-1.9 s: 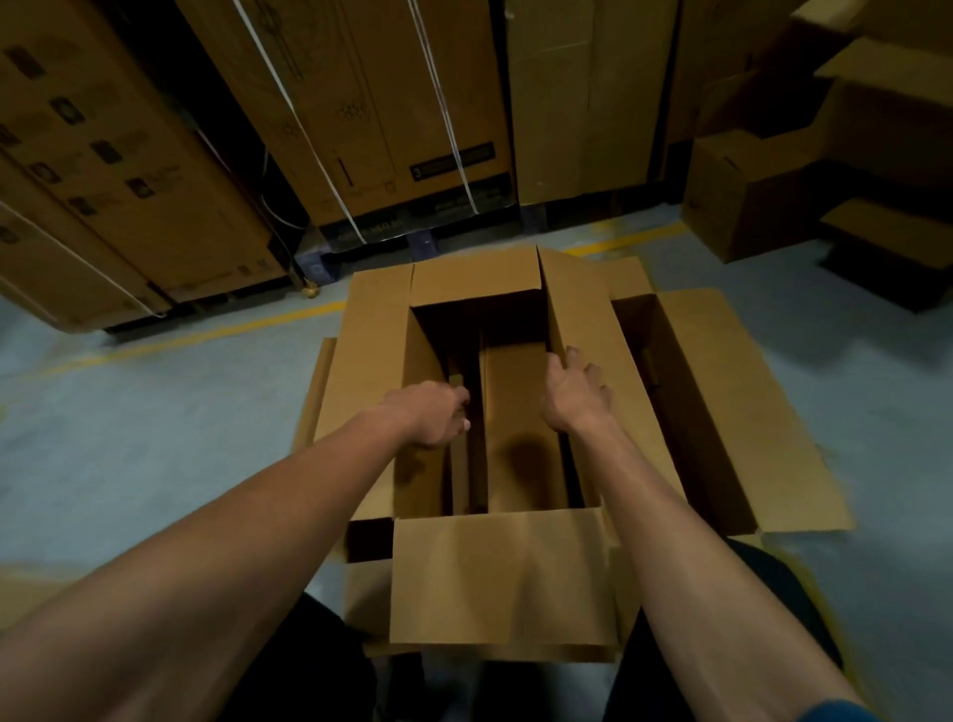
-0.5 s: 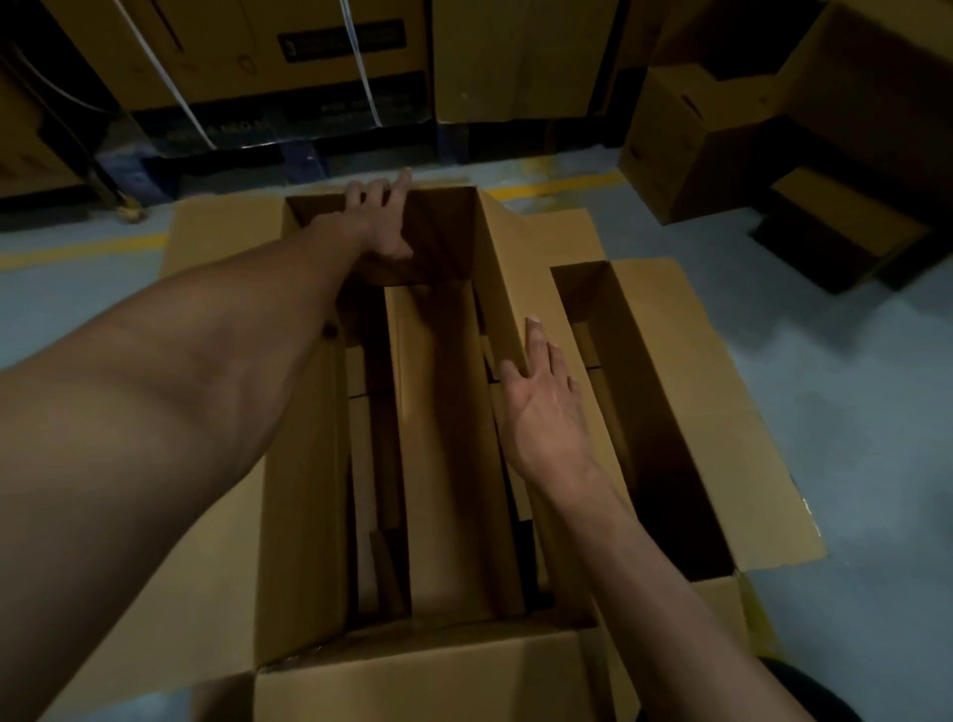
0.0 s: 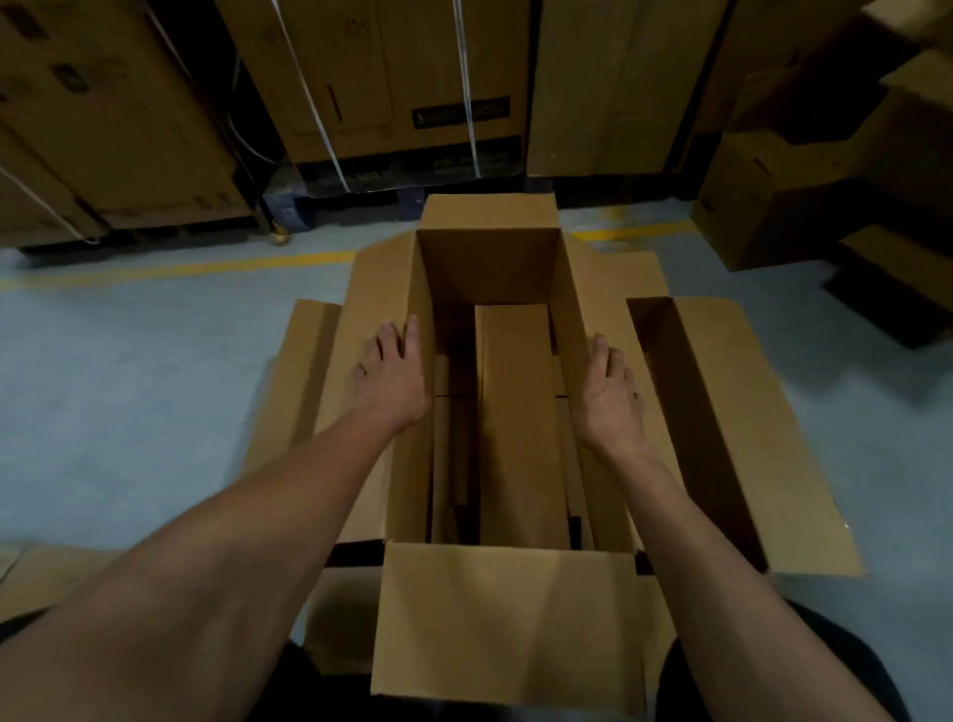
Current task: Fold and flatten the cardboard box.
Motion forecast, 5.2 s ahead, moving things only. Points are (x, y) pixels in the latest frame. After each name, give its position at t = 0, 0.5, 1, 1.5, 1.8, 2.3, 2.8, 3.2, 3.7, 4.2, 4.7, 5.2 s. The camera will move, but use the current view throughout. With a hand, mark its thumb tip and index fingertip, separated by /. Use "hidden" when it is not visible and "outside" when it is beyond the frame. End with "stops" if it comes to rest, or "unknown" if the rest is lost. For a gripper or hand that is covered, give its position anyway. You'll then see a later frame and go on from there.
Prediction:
brown Crompton cardboard box: (499, 432) (489, 451) (563, 462) (613, 394) (647, 341) (621, 312) (525, 276) (462, 219) (330, 205) outside outside outside
left hand: (418, 393)/(406, 319) (399, 447)/(385, 418) (429, 288)/(413, 284) (451, 244)/(479, 286) (437, 409)/(455, 474) (451, 410)/(453, 398) (403, 367)/(373, 340) (369, 320)/(334, 312) (319, 329)/(284, 302) outside outside outside
right hand: (590, 415)/(604, 336) (596, 409)/(593, 384) (642, 375)/(634, 332) (647, 348)/(638, 327) (670, 309)/(663, 298) (671, 308)/(674, 341) (688, 302)/(651, 322) (592, 359)/(529, 365) (530, 349)/(542, 313) (155, 340)/(149, 298) outside outside

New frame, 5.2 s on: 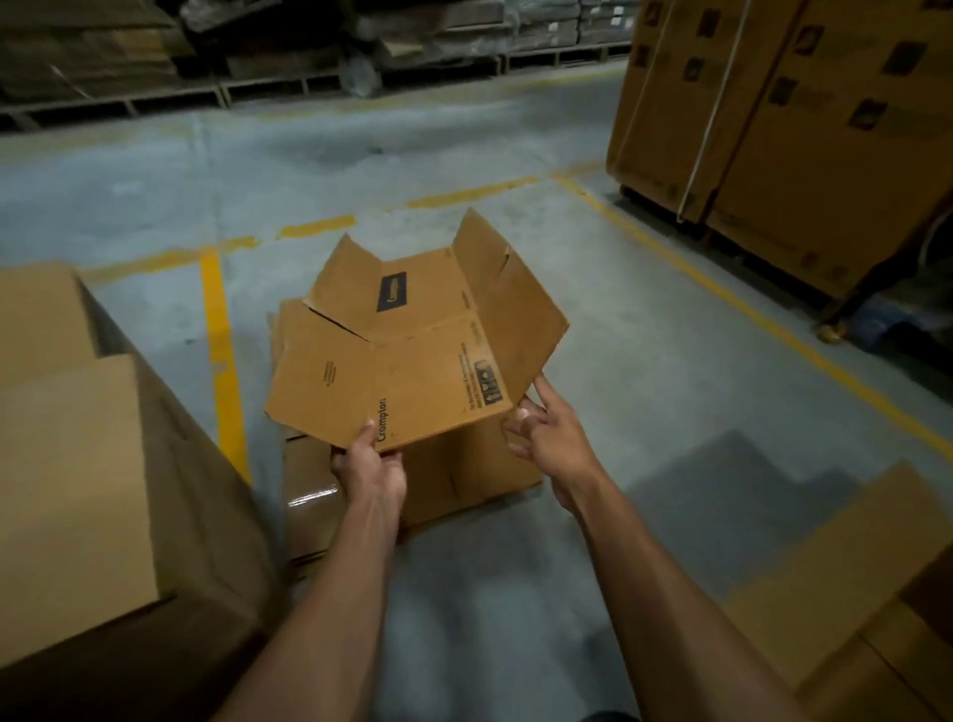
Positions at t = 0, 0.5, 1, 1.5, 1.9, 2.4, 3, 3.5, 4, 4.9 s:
brown Crompton cardboard box: (417, 339) (396, 394) (386, 404) (603, 530) stops
brown Crompton cardboard box: (879, 633) (879, 633) (879, 633) (879, 633) (879, 633) (879, 633) outside (904, 718) (894, 695) outside
left hand: (382, 424)/(362, 423) (365, 471)/(347, 471) (369, 504)/(374, 504) (521, 445)/(535, 442) (935, 547)/(946, 550) outside outside outside outside unknown
right hand: (523, 417)/(527, 364) (492, 448)/(503, 411) (478, 434)/(491, 396) (559, 466)/(560, 415) outside outside outside outside outside unknown

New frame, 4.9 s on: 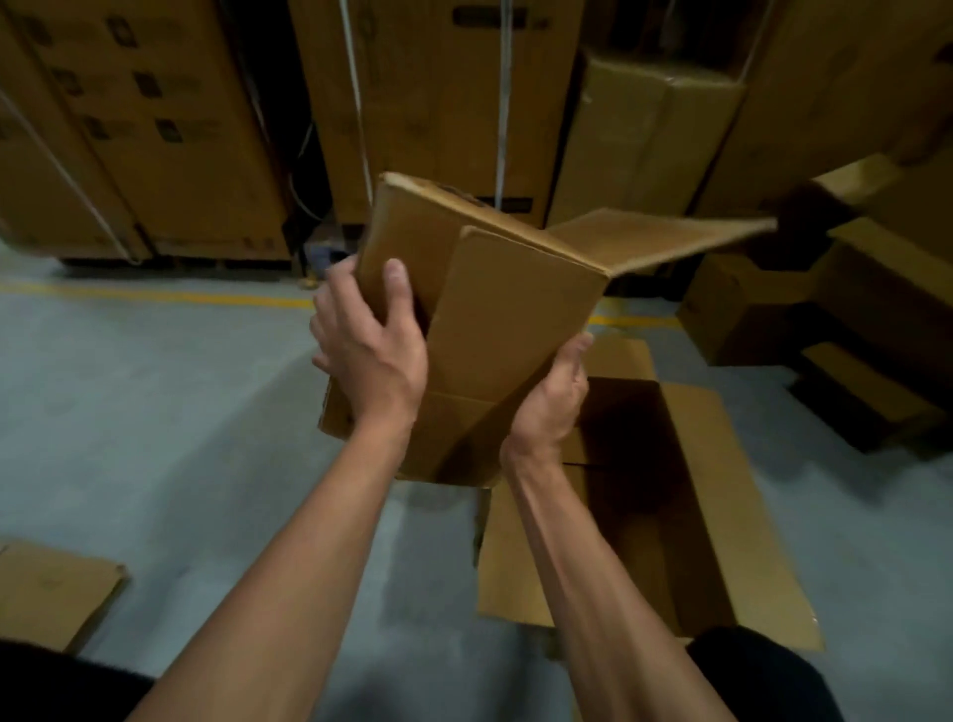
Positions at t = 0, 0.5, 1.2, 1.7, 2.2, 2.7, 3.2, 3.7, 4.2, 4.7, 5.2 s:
brown Crompton cardboard box: (484, 327) (602, 420) (606, 439) (620, 433) (626, 435) (596, 440) (598, 439) (622, 449) (622, 479) (615, 474) (604, 485)
left hand: (387, 265)/(366, 269) (677, 513)/(693, 473) (643, 592)/(675, 530) (660, 574)/(671, 513) (690, 566)/(680, 520) (521, 482)/(521, 484) (616, 487)/(594, 449) (662, 445)/(644, 484) (723, 614)/(711, 603) (704, 634)/(713, 625) (687, 509)/(671, 493)

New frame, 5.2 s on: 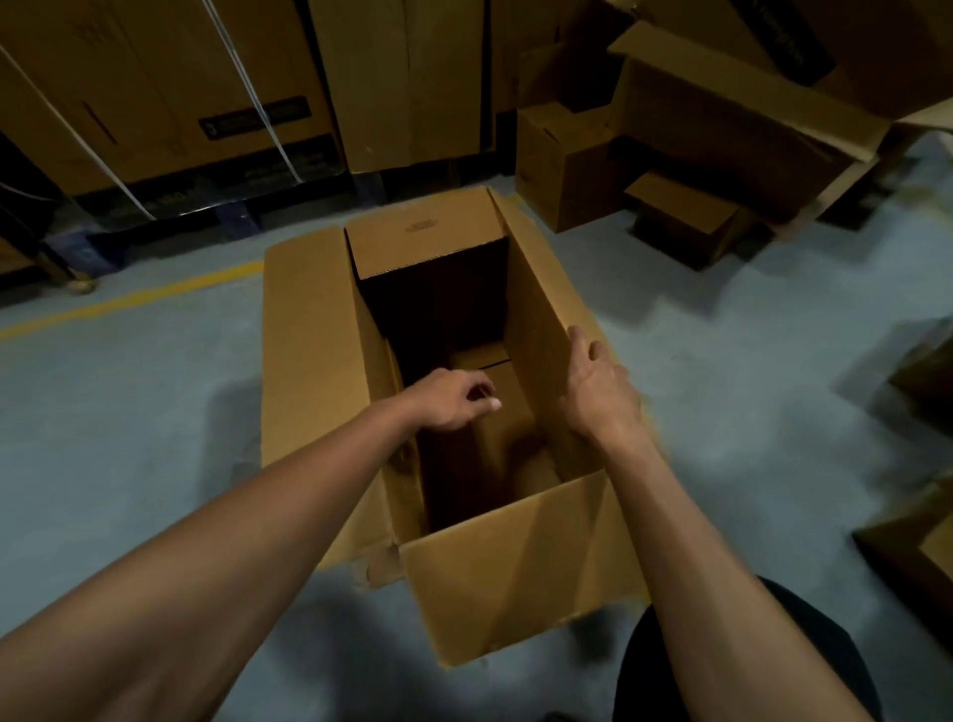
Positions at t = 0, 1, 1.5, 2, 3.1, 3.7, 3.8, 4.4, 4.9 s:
brown Crompton cardboard box: (462, 395) (457, 361) (451, 375) (420, 420) (357, 330) (338, 306) (322, 305) (304, 360) (138, 365)
left hand: (503, 400)/(494, 387) (410, 256)/(400, 198) (377, 315)/(352, 262) (349, 483)/(316, 431) (298, 393)/(319, 431) (307, 424)/(332, 417) (309, 420)/(326, 407) (264, 457)/(262, 440) (223, 422)/(207, 400)
right hand: (576, 392)/(578, 330) (571, 366)/(573, 304) (573, 357)/(572, 332) (540, 373)/(539, 338) (483, 330)/(472, 314) (497, 298)/(491, 281) (487, 300)/(477, 281) (448, 362)/(435, 370) (416, 266)/(427, 375)

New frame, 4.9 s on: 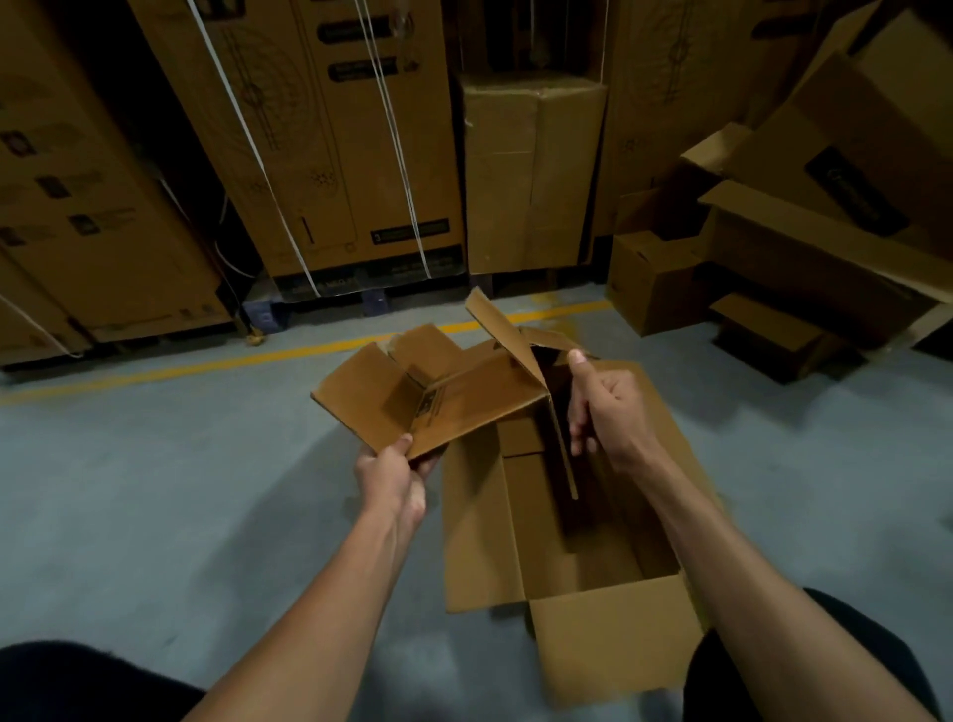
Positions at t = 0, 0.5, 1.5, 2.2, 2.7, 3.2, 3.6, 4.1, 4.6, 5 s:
brown Crompton cardboard box: (454, 387) (459, 357) outside outside outside outside outside outside hidden hidden
brown Crompton cardboard box: (581, 506) (581, 506) (581, 506) (581, 506) (581, 506) (581, 506) (581, 506) (581, 506) (581, 506) (569, 475)
left hand: (411, 442)/(400, 427) (412, 415)/(400, 395) outside outside outside outside outside (274, 433)/(289, 439) (457, 553)/(466, 560) (475, 633)/(482, 644)
right hand: (575, 354)/(571, 424) (547, 403)/(541, 400) (86, 464)/(96, 438) outside (39, 700)/(54, 678) (143, 647)/(140, 656) (240, 551)/(233, 563) (438, 439)/(435, 449) (523, 597)/(538, 573) (519, 607)/(527, 608)

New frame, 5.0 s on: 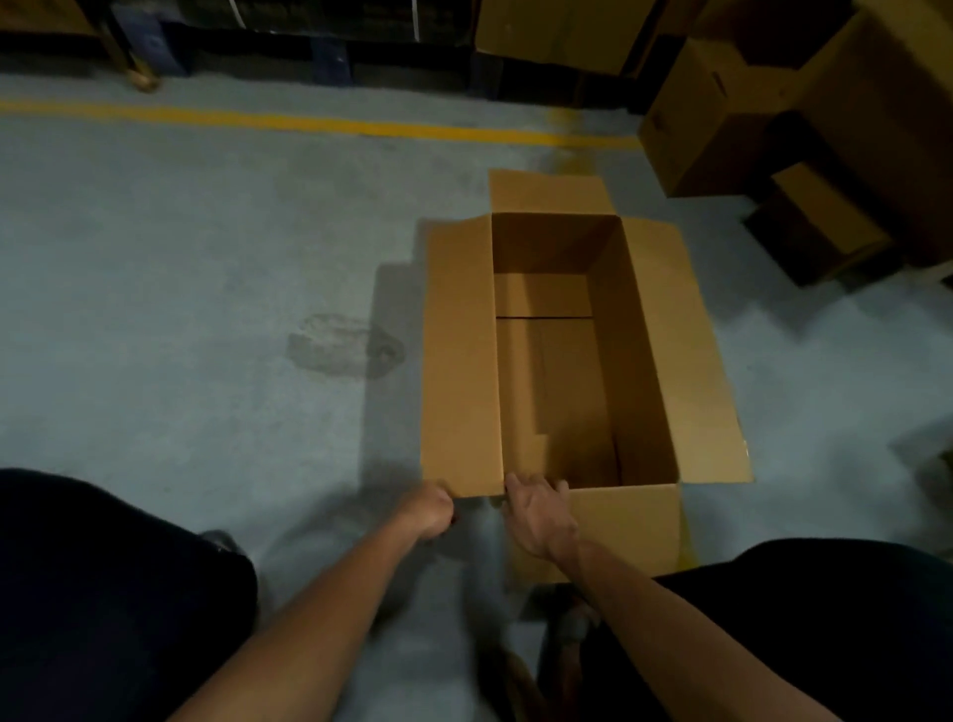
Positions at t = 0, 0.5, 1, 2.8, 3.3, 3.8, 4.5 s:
brown Crompton cardboard box: (573, 357) (519, 355) (516, 346) (529, 328) (516, 327) (502, 293) (366, 187)
left hand: (446, 512)/(452, 523) (397, 500)/(413, 526) (413, 477)/(456, 475) unknown
right hand: (505, 500)/(510, 498) (428, 472)/(430, 468) (437, 467)/(434, 463) (488, 452)/(480, 458) (462, 435)/(456, 427) (428, 317)/(440, 259) (484, 315)/(472, 283)

